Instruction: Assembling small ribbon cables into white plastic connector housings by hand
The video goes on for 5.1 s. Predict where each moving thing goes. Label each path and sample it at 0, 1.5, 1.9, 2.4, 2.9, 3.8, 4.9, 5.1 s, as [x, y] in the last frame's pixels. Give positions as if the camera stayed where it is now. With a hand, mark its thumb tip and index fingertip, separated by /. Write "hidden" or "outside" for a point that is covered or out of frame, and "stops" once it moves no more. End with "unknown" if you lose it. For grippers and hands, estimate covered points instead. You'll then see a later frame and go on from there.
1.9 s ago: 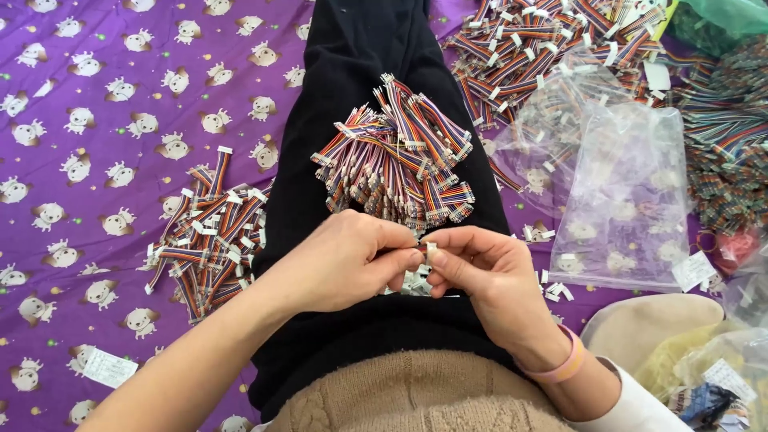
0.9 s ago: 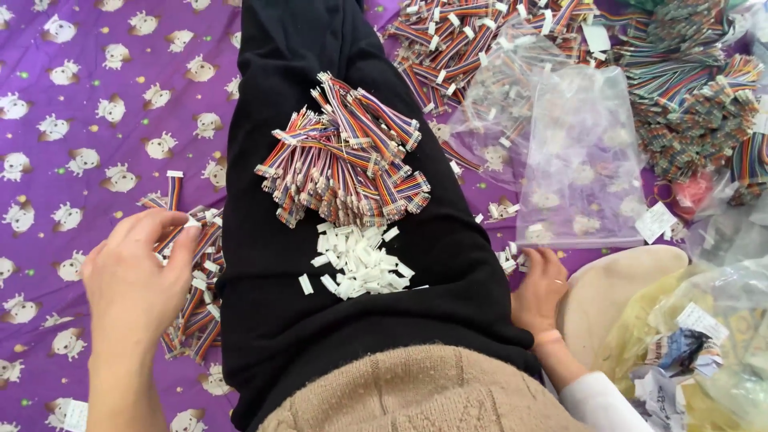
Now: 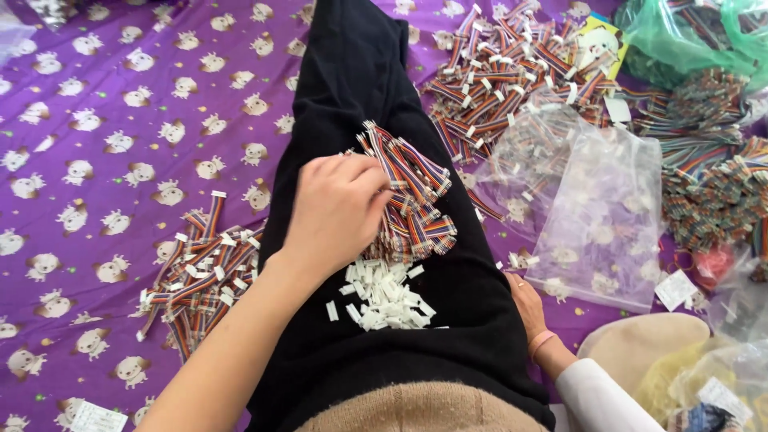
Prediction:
rainbow ribbon cable: hidden [355, 226] [386, 232] [381, 289] [389, 312] [382, 320] [389, 305] [390, 306]
handful of white connector housings: hidden hidden hidden hidden [470, 267] [465, 273] [435, 285] [442, 286]
left hand: [390, 195]/[386, 188] [399, 283]/[429, 230] [401, 267]/[424, 253] [401, 272]/[422, 267] [409, 303]/[430, 296] [405, 302]/[419, 315] [386, 316]/[397, 320] [379, 315]/[390, 322]
right hand: [485, 297]/[491, 283] [409, 283]/[392, 289] [410, 276]/[395, 272] [449, 258]/[422, 255] [429, 268]/[423, 280] [423, 268]/[402, 276] [407, 298]/[398, 287] [414, 307]/[402, 286]

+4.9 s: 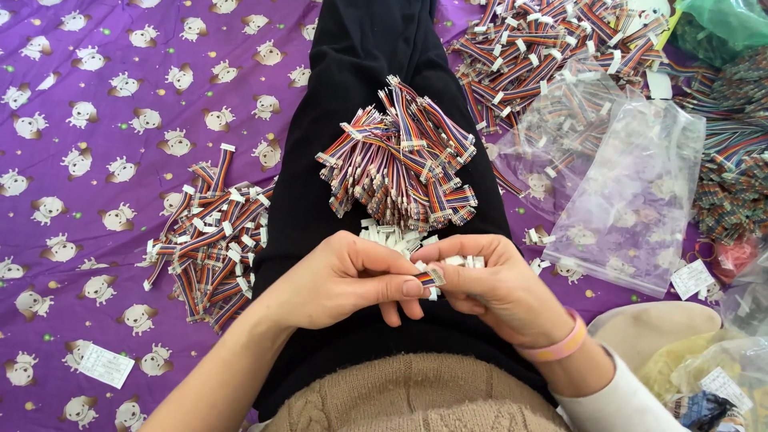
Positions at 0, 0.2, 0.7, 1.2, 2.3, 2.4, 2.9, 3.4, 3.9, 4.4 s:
rainbow ribbon cable: [418, 280] [418, 280] [389, 284] [415, 269] [417, 262] [415, 263] [415, 271] [416, 261] [418, 256] [342, 275]
white connector housing: [437, 275] [433, 274] [433, 270] [435, 266] [428, 258] [430, 257] [430, 263] [426, 263] [429, 257] hidden
left hand: [414, 290]/[424, 295] [406, 288]/[416, 296] [401, 283]/[410, 290] [403, 283]/[410, 291] [410, 277]/[418, 293] [409, 283]/[414, 293] [408, 265]/[414, 290] [398, 264]/[387, 293] [409, 260]/[403, 287] [291, 221]/[291, 197]
right hand: [434, 273]/[424, 261] [441, 283]/[428, 260] [445, 283]/[435, 259] [444, 278]/[435, 252] [430, 268]/[428, 254] [435, 266]/[434, 251] [434, 272]/[430, 256] [424, 268]/[424, 255] [440, 268]/[428, 252] [519, 204]/[530, 199]

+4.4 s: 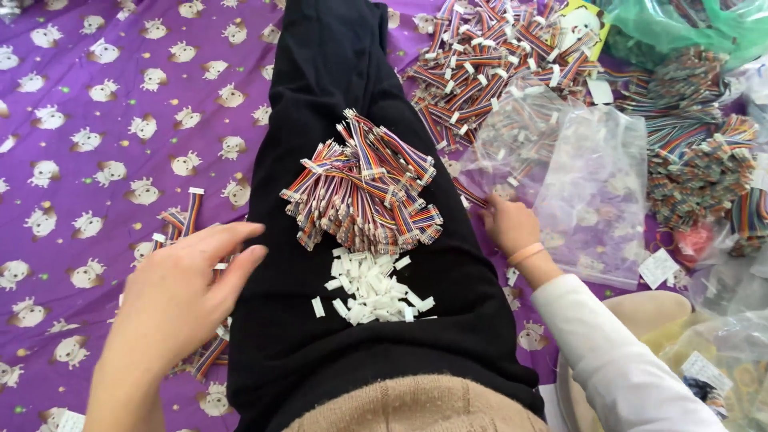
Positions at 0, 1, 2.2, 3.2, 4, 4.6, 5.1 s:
rainbow ribbon cable: [303, 305] [153, 360] stops
rainbow ribbon cable: [472, 196] [388, 236] [364, 312] [363, 308] [344, 326] [330, 327] [324, 324]
white connector housing: hidden hidden hidden [406, 265] [399, 301] stops
left hand: [254, 257]/[253, 233] [383, 241]/[423, 248] [389, 292]/[407, 296] [381, 307]/[394, 306] [375, 316]/[388, 321] [369, 318]/[376, 329] [366, 315]/[371, 329]
right hand: [484, 213]/[493, 207] [411, 274]/[398, 295] [418, 266]/[402, 264] [416, 270]/[387, 253] [399, 311]/[385, 304] [418, 300]/[401, 292] [411, 302]/[395, 294]

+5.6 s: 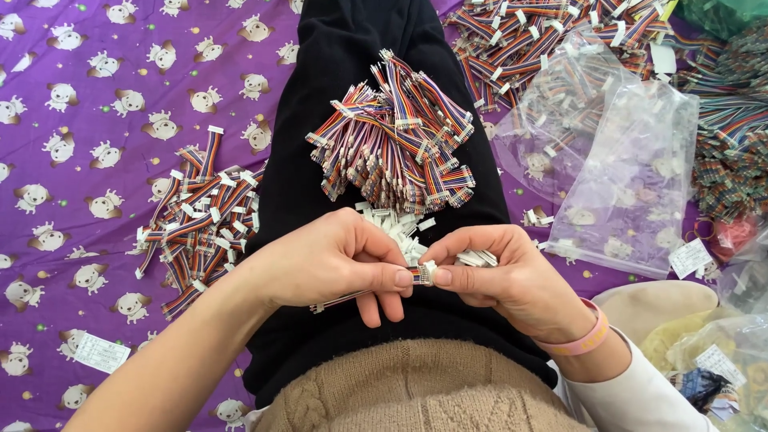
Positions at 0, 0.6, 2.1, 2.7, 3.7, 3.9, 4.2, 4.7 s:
handful of white connector housings: [476, 258] [472, 264] [479, 238] [494, 200] [456, 286] [456, 300] [512, 247] [478, 254]
rainbow ribbon cable: [372, 289] [411, 273] hidden hidden hidden hidden hidden hidden
rainbow ribbon cable: hidden hidden hidden [447, 192] [406, 240] [403, 254] [405, 287] [407, 292]
left hand: [405, 283]/[404, 298] [404, 281]/[401, 300] [371, 246]/[373, 272] [356, 220]/[358, 210] [406, 225]/[430, 224] [407, 235]/[431, 228] [427, 265]/[439, 275] [421, 268]/[427, 289]
right hand: [442, 279]/[429, 266] [435, 277]/[427, 267] [443, 244]/[428, 228] [458, 205]/[462, 189] [413, 288]/[400, 293] [408, 303]/[395, 315] [464, 243]/[438, 235] [432, 261]/[430, 253]

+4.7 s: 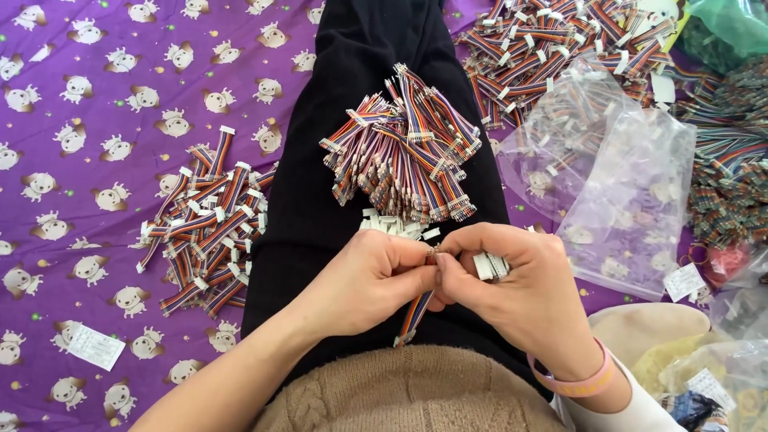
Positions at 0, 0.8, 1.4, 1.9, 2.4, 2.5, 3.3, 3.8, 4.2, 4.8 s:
handful of white connector housings: [491, 266] [496, 266] [491, 292] [492, 279] hidden hidden hidden [478, 261] [467, 272] [476, 274]
rainbow ribbon cable: [419, 300] [420, 321] [431, 269] [425, 273] [429, 255] [430, 255] [423, 275] [418, 250] [403, 264] [405, 258]
left hand: [433, 276]/[438, 298] [449, 297]/[462, 310] [442, 274]/[452, 280] [430, 265]/[452, 271] [435, 260]/[453, 256] [436, 264]/[453, 245] [434, 271]/[450, 273] [424, 250]/[439, 249] [420, 244]/[437, 249] [422, 237]/[438, 235]
right hand: [445, 270]/[444, 263] [452, 270]/[426, 256] [466, 239]/[443, 248] [465, 224]/[448, 235] [458, 241]/[446, 239] [454, 247]/[438, 236] [468, 233]/[434, 236] [490, 227]/[439, 206] [462, 231]/[435, 231] [460, 243]/[435, 232]

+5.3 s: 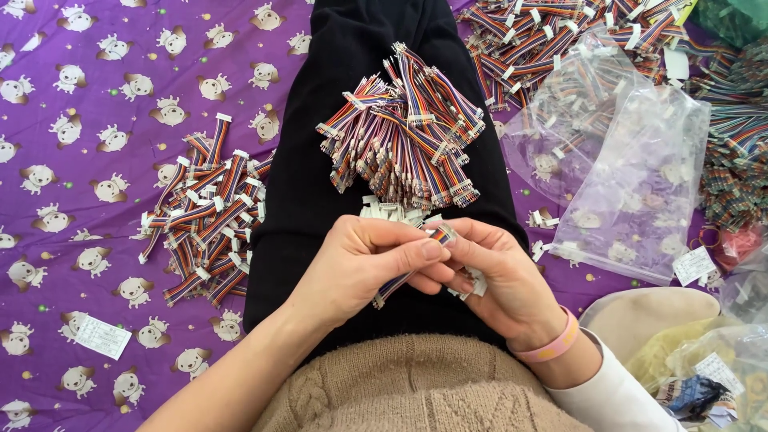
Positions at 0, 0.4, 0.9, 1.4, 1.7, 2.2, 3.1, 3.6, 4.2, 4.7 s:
handful of white connector housings: [473, 282] [500, 268] [498, 259] [494, 253] [491, 252] [486, 249] [483, 249] [481, 198] hidden hidden
rainbow ribbon cable: [409, 266] [398, 285] [392, 279] [386, 276] [425, 260] [435, 251] [429, 242] hidden hidden hidden
white connector housing: hidden [453, 254] [454, 257] [451, 261] [445, 261] [443, 247] [440, 244] hidden hidden hidden
rainbow ribbon cable: hidden hidden hidden hidden hidden hidden hidden [442, 175] [458, 206] [447, 209]
left hand: [431, 247]/[447, 249] [426, 281]/[433, 287] [425, 273]/[431, 282] [419, 270]/[422, 283] [418, 271]/[416, 289] [429, 268]/[415, 283] [415, 254]/[411, 280] [314, 211]/[308, 185] [417, 229]/[418, 245] [443, 243]/[451, 235]
right hand: [451, 242]/[433, 234] [469, 256]/[450, 246] [472, 258]/[452, 246] [466, 271]/[450, 253] [458, 270]/[448, 256] [451, 258]/[443, 246] [450, 254]/[442, 240] [442, 190]/[452, 163] [453, 245]/[443, 256] [446, 260]/[436, 283]

